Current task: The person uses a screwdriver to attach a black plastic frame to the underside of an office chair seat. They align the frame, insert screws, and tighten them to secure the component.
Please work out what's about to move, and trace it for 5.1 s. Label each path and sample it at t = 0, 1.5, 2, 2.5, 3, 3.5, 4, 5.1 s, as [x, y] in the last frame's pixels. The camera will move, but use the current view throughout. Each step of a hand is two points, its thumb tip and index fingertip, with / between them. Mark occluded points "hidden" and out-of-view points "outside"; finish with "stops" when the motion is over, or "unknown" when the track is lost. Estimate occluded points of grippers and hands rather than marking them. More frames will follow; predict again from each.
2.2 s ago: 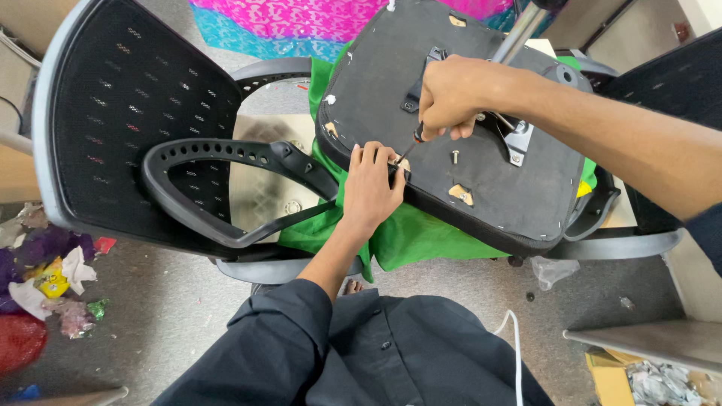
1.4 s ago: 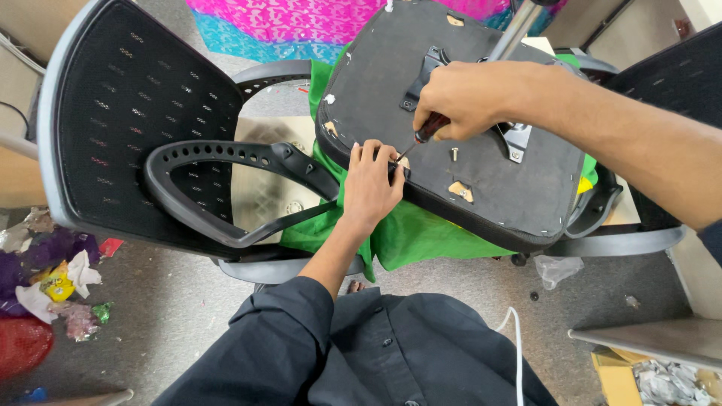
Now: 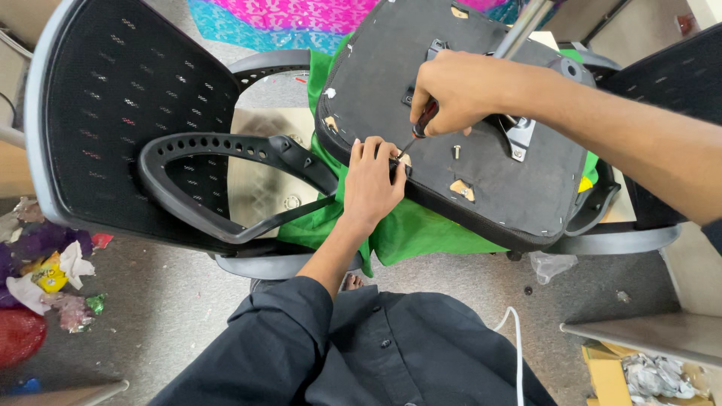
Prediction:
right hand: [435, 128]/[425, 120] [441, 130]/[433, 131] [442, 138]/[415, 114] [421, 130]/[411, 114] [418, 129]/[420, 118] [428, 136]/[414, 131] [428, 129]/[431, 122] [426, 132]/[433, 118]

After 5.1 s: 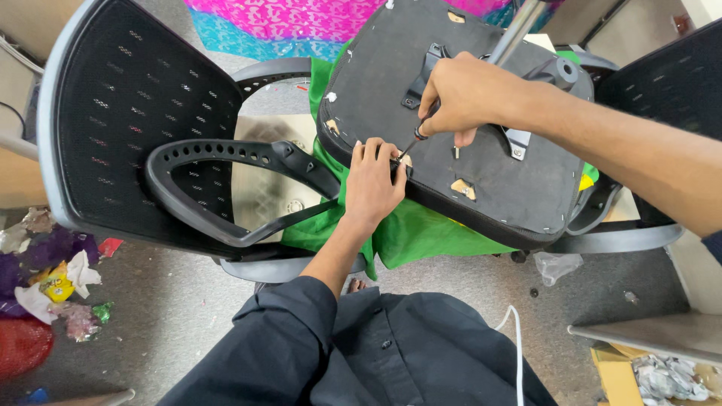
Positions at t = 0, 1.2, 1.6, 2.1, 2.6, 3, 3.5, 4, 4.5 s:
right hand: [426, 133]/[434, 120] [433, 125]/[433, 128] [432, 131]/[429, 99] [441, 128]/[430, 124] [433, 134]/[435, 113] [439, 126]/[413, 125] [427, 122]/[429, 127] [423, 141]/[414, 118] [427, 125]/[421, 121]

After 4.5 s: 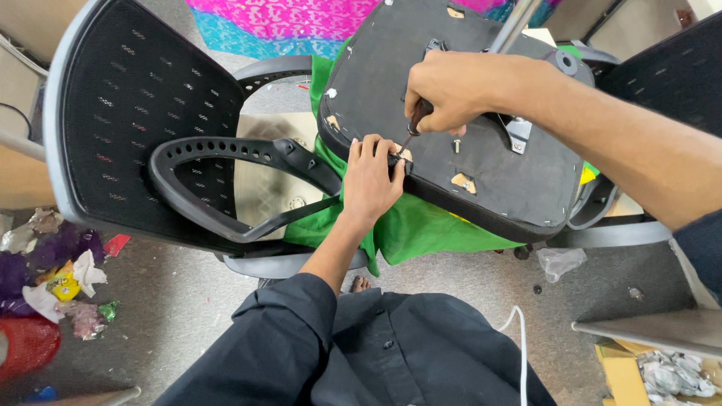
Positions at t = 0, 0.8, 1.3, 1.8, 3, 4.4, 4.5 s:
red and black screwdriver: [414, 127] [416, 128] [416, 124] [417, 122] [428, 124] [368, 188] [366, 188]
black plastic armrest frame with holes: [243, 184] [243, 184] [243, 184] [243, 184] [243, 184] [267, 180] [270, 180]
left hand: [401, 162]/[393, 148] [401, 163]/[391, 149] [401, 163]/[391, 149] [401, 162]/[391, 149] [401, 164]/[391, 151] [252, 201]/[226, 216] [258, 201]/[244, 211]
right hand: [426, 123]/[420, 119] [434, 126]/[415, 120] [422, 118]/[421, 107] [422, 124]/[412, 94] [429, 117]/[440, 108] [355, 197]/[368, 216] [354, 200]/[368, 218]

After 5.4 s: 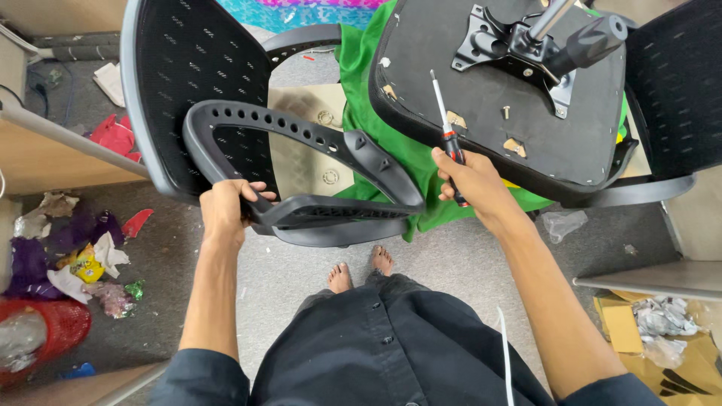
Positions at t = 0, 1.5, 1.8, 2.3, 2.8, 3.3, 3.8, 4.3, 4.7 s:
red and black screwdriver: [450, 138] [606, 134] [602, 126] [611, 104] [578, 106] [576, 105] [573, 109] [560, 127] [595, 137]
black plastic armrest frame with holes: [296, 169] [460, 96] [455, 85] [459, 82] [450, 78] [446, 78] [451, 79] [433, 84] [433, 81]
left hand: [251, 195]/[260, 187] [355, 107]/[374, 100] [352, 71]/[363, 68] [353, 84]/[345, 83] [359, 94]/[341, 82] [495, 130]/[475, 113] [499, 163]/[498, 153] [483, 164]/[492, 153] [485, 164]/[493, 151]
right hand: [435, 152]/[448, 174] [555, 165]/[583, 165] [547, 150]/[572, 142] [553, 124]/[583, 123] [536, 122]/[557, 133] [534, 122]/[555, 133] [541, 130]/[561, 128] [570, 149]/[575, 124] [600, 138]/[608, 128]

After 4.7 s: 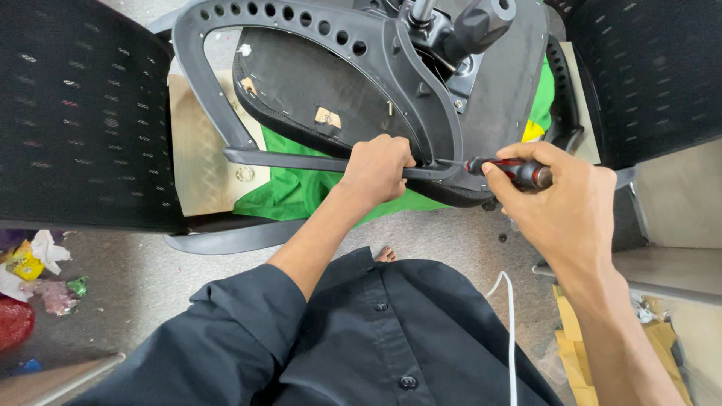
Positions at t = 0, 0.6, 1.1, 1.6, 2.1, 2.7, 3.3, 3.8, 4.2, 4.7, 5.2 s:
red and black screwdriver: [485, 167] [486, 165] [478, 166] [473, 157] [471, 155] [473, 142] [462, 150] [470, 141] [474, 136] [456, 138] [459, 125]
left hand: [401, 180]/[408, 166] [402, 180]/[407, 166] [401, 180]/[410, 167] [402, 178]/[408, 163] [397, 173]/[409, 162] [400, 174]/[408, 161] [394, 173]/[411, 163] [394, 174]/[409, 161] [391, 172]/[413, 141] [388, 174]/[419, 120] [392, 173]/[420, 118]
right hand: [489, 170]/[501, 155] [491, 165]/[501, 152] [486, 181]/[475, 156] [500, 177]/[470, 158] [479, 169]/[473, 139] [465, 157]/[473, 137] [462, 165]/[461, 140] [445, 157]/[464, 133] [468, 144]/[487, 130] [443, 162]/[449, 138] [443, 134]/[462, 105]

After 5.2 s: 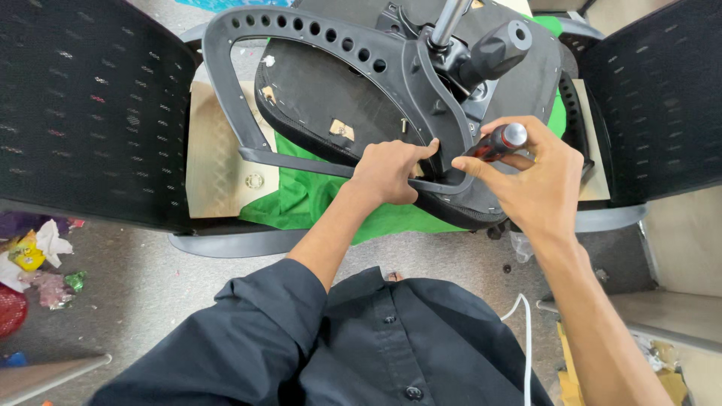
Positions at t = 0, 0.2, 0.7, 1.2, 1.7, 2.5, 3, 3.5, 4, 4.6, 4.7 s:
left hand: [406, 193]/[437, 142] [405, 193]/[436, 141] [402, 189]/[435, 140] [403, 190]/[434, 139] [401, 186]/[434, 139] stops
right hand: [463, 159]/[483, 133] [469, 159]/[482, 130] [482, 128]/[491, 123] [482, 147]/[496, 118] [483, 148]/[496, 124] [485, 163]/[487, 144] [475, 156]/[479, 135] [493, 171]/[469, 147] [490, 160]/[492, 145] [470, 147]/[487, 147] [472, 159]/[480, 148]

